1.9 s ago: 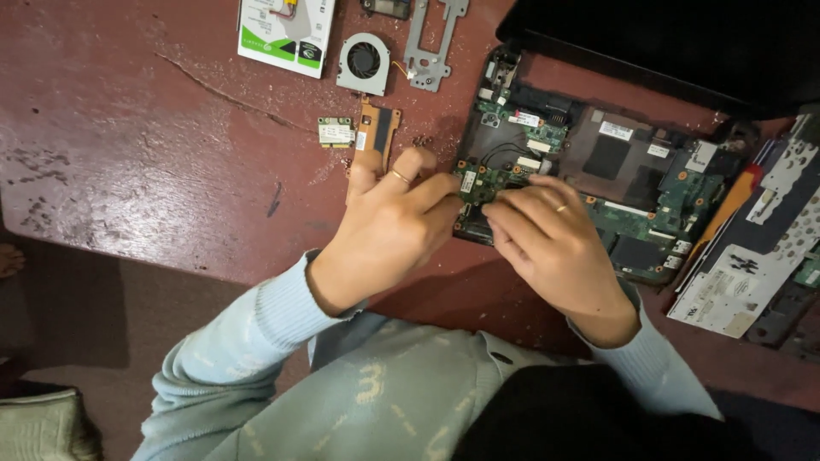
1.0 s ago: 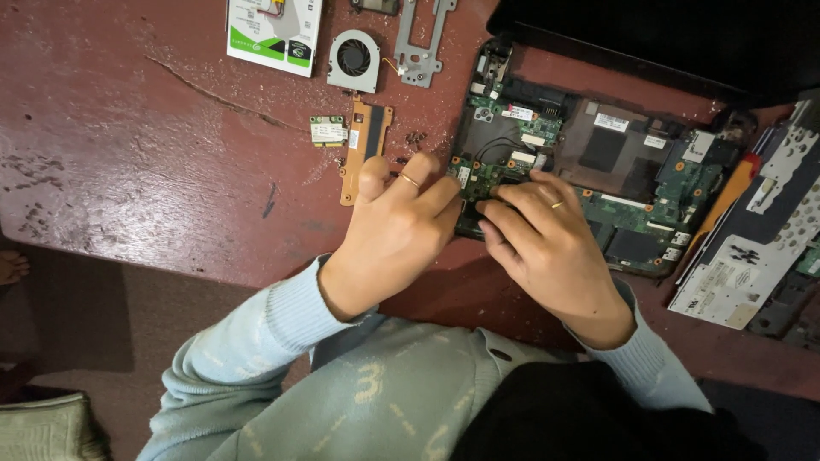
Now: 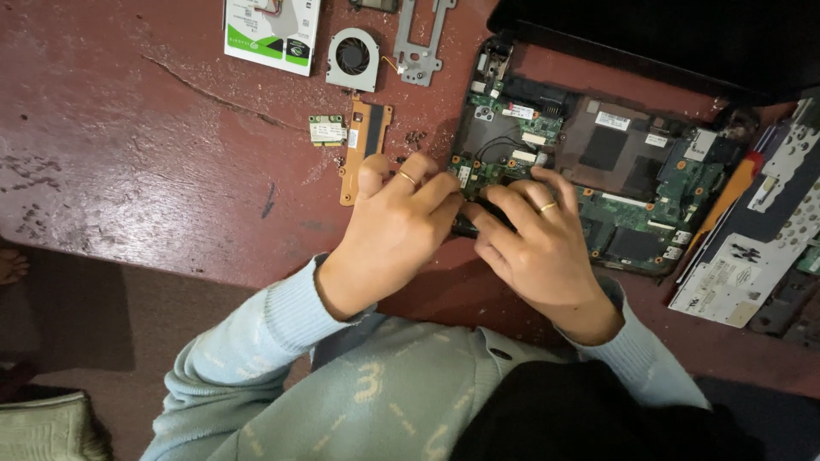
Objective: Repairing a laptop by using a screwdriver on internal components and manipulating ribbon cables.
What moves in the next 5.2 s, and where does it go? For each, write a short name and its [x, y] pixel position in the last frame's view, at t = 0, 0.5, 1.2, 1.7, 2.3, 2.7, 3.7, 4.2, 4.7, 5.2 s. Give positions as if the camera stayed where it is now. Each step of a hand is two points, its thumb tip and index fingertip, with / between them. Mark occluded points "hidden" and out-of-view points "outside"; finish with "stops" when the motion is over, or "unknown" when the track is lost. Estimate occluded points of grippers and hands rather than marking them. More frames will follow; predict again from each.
silver laptop cooling fan: [352, 58] [352, 58] [352, 58] [352, 58] [352, 58] [352, 58] [383, 48] [445, 94] [499, 135] [494, 140]
left hand: [446, 191]/[445, 206] [445, 198]/[439, 190] [443, 206]/[436, 207] [434, 205]/[445, 198] [303, 143]/[321, 118] [286, 118]/[295, 103] [373, 75]/outside [513, 133]/[511, 147] [463, 119]/[491, 98] [463, 157]/[487, 105]
right hand: [483, 222]/[470, 210] [461, 210]/[462, 204] [461, 209]/[465, 200] [459, 215]/[464, 184] [499, 172]/[479, 153] [546, 135]/[537, 118] [570, 183]/[549, 172] [580, 191]/[554, 175] [578, 198]/[554, 174] [571, 191]/[537, 152]

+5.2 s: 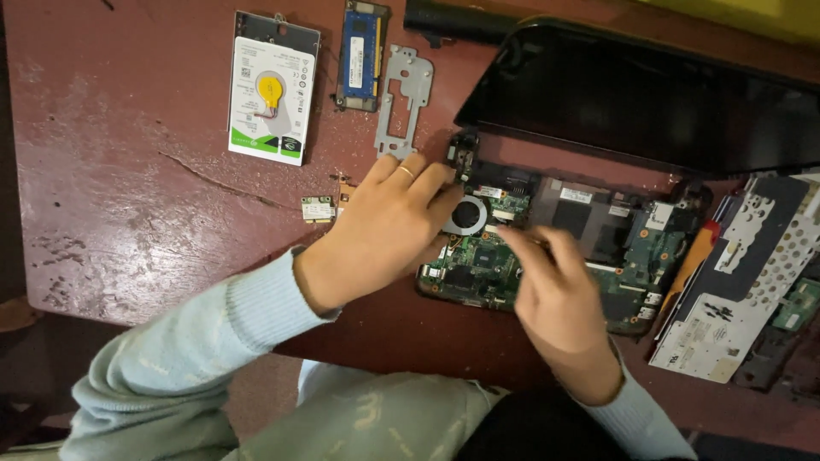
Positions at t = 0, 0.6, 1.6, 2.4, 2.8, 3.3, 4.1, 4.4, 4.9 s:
orange screwdriver with red cap: [692, 262] [692, 262] [692, 262] [691, 261] [728, 291] [762, 433] [663, 314] [585, 234] [600, 238]
tiny dark screw: hidden hidden hidden hidden hidden [557, 341] hidden hidden [438, 220]
left hand: [436, 234]/[454, 192] [440, 246]/[435, 205] [330, 161]/[323, 158] [573, 262]/[573, 252] [572, 301]/[586, 283] [550, 342]/[554, 311] [478, 256]/[467, 218] [449, 228]/[443, 198] [457, 233]/[454, 202]
right hand: [538, 262]/[504, 228] [513, 249]/[488, 214] [539, 245]/[534, 239] [674, 273]/[704, 246] [712, 296]/[767, 263] [753, 427]/[794, 420] [630, 302]/[689, 299] [555, 232]/[662, 208] [578, 231]/[674, 214]

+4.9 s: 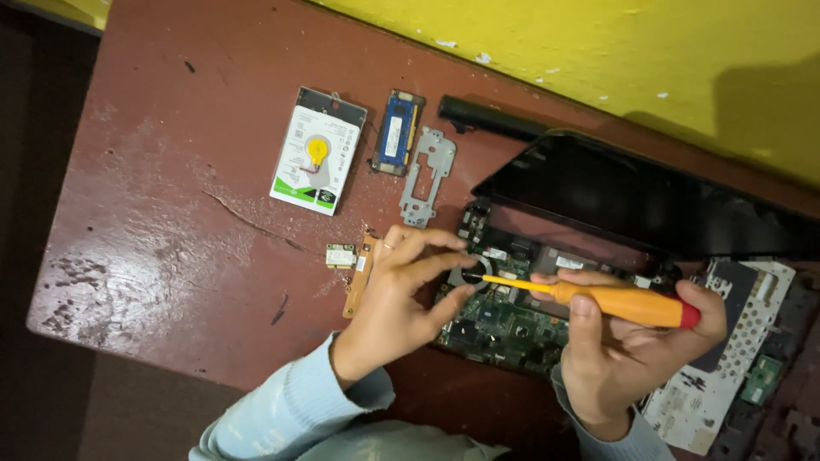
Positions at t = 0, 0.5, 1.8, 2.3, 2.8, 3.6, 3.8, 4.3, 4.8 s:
orange screwdriver with red cap: [607, 301] [606, 307] [537, 277] [498, 288] [523, 310] [521, 295] [517, 297] [518, 286] [514, 292]
left hand: [476, 289]/[475, 261] [470, 282]/[475, 274] [456, 277]/[456, 253] [459, 285]/[460, 247] [502, 300]/[531, 289] [500, 297]/[520, 289] [486, 319]/[550, 266] [500, 324]/[536, 263] [505, 305]/[512, 276]
right hand: [587, 294]/[668, 285] [589, 298]/[671, 293] [512, 281]/[568, 269] [493, 306]/[527, 276] [543, 320]/[517, 292] [507, 338]/[516, 261] [494, 319]/[554, 296] [489, 295]/[555, 273] [469, 319]/[560, 297]

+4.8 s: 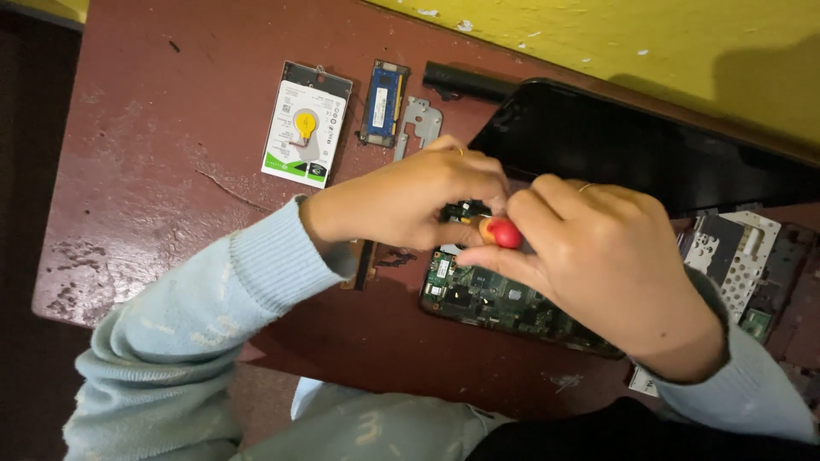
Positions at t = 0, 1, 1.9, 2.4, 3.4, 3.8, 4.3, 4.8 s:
orange screwdriver with red cap: [496, 232] [487, 222] hidden hidden [498, 235] [627, 257] [615, 259] [638, 331]
left hand: [492, 255]/[498, 226] [478, 239]/[486, 217] [453, 245]/[449, 212] [453, 247]/[443, 223] [448, 243]/[448, 221] [343, 200]/[355, 199] [365, 193]/[353, 199] [491, 229]/[490, 234]
right hand: [458, 270]/[543, 241] [516, 250]/[472, 233] [498, 256]/[476, 241] [498, 257]/[494, 257] [469, 242]/[495, 213] [618, 239]/[670, 222] [616, 248]/[657, 229] [702, 361]/[716, 349]

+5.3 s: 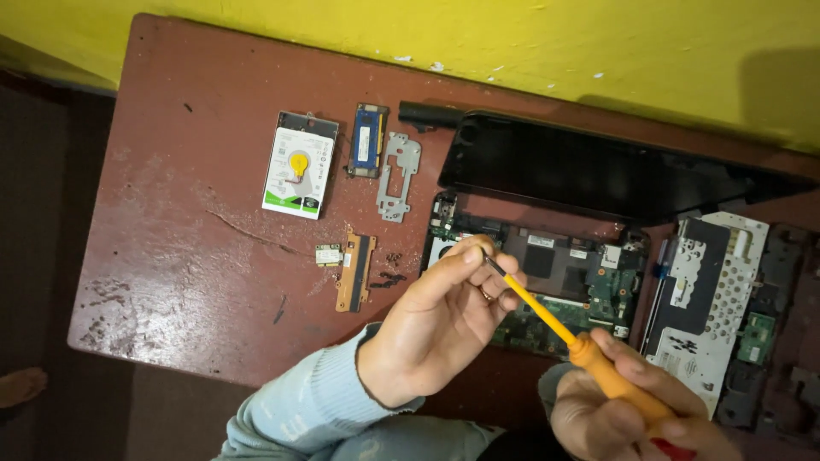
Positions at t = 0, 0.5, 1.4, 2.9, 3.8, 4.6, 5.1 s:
orange screwdriver with red cap: [600, 366] [568, 377] [582, 311] [499, 290] [486, 289] [488, 295] [489, 299]
left hand: [479, 253]/[484, 253] [495, 250]/[498, 261] [448, 274]/[444, 255] [481, 323]/[474, 326] [484, 305]/[490, 278] [479, 310]/[501, 259] [490, 308]/[485, 278]
right hand: [634, 403]/[690, 406] [591, 405]/[560, 401] [577, 322]/[625, 328] [478, 301]/[503, 273] [438, 322]/[524, 301] [504, 329]/[470, 322] [435, 310]/[520, 303]

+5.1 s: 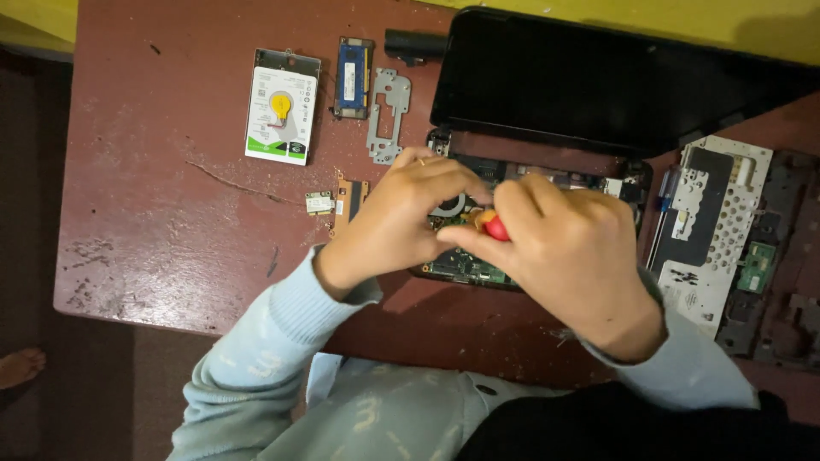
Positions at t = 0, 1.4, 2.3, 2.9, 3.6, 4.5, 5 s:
orange screwdriver with red cap: [491, 225] [497, 218] [491, 219] [502, 218] [474, 212] [487, 225] [466, 212]
left hand: [491, 235]/[485, 205] [488, 229]/[485, 217] [487, 273]/[501, 204] [498, 262]/[491, 210] [434, 221]/[431, 199] [473, 280]/[487, 251] [471, 277]/[486, 256]
right hand: [435, 242]/[523, 226] [470, 209]/[517, 223] [471, 234]/[511, 214] [456, 221]/[533, 228] [479, 227]/[471, 208] [510, 252]/[497, 253] [473, 243]/[478, 226]

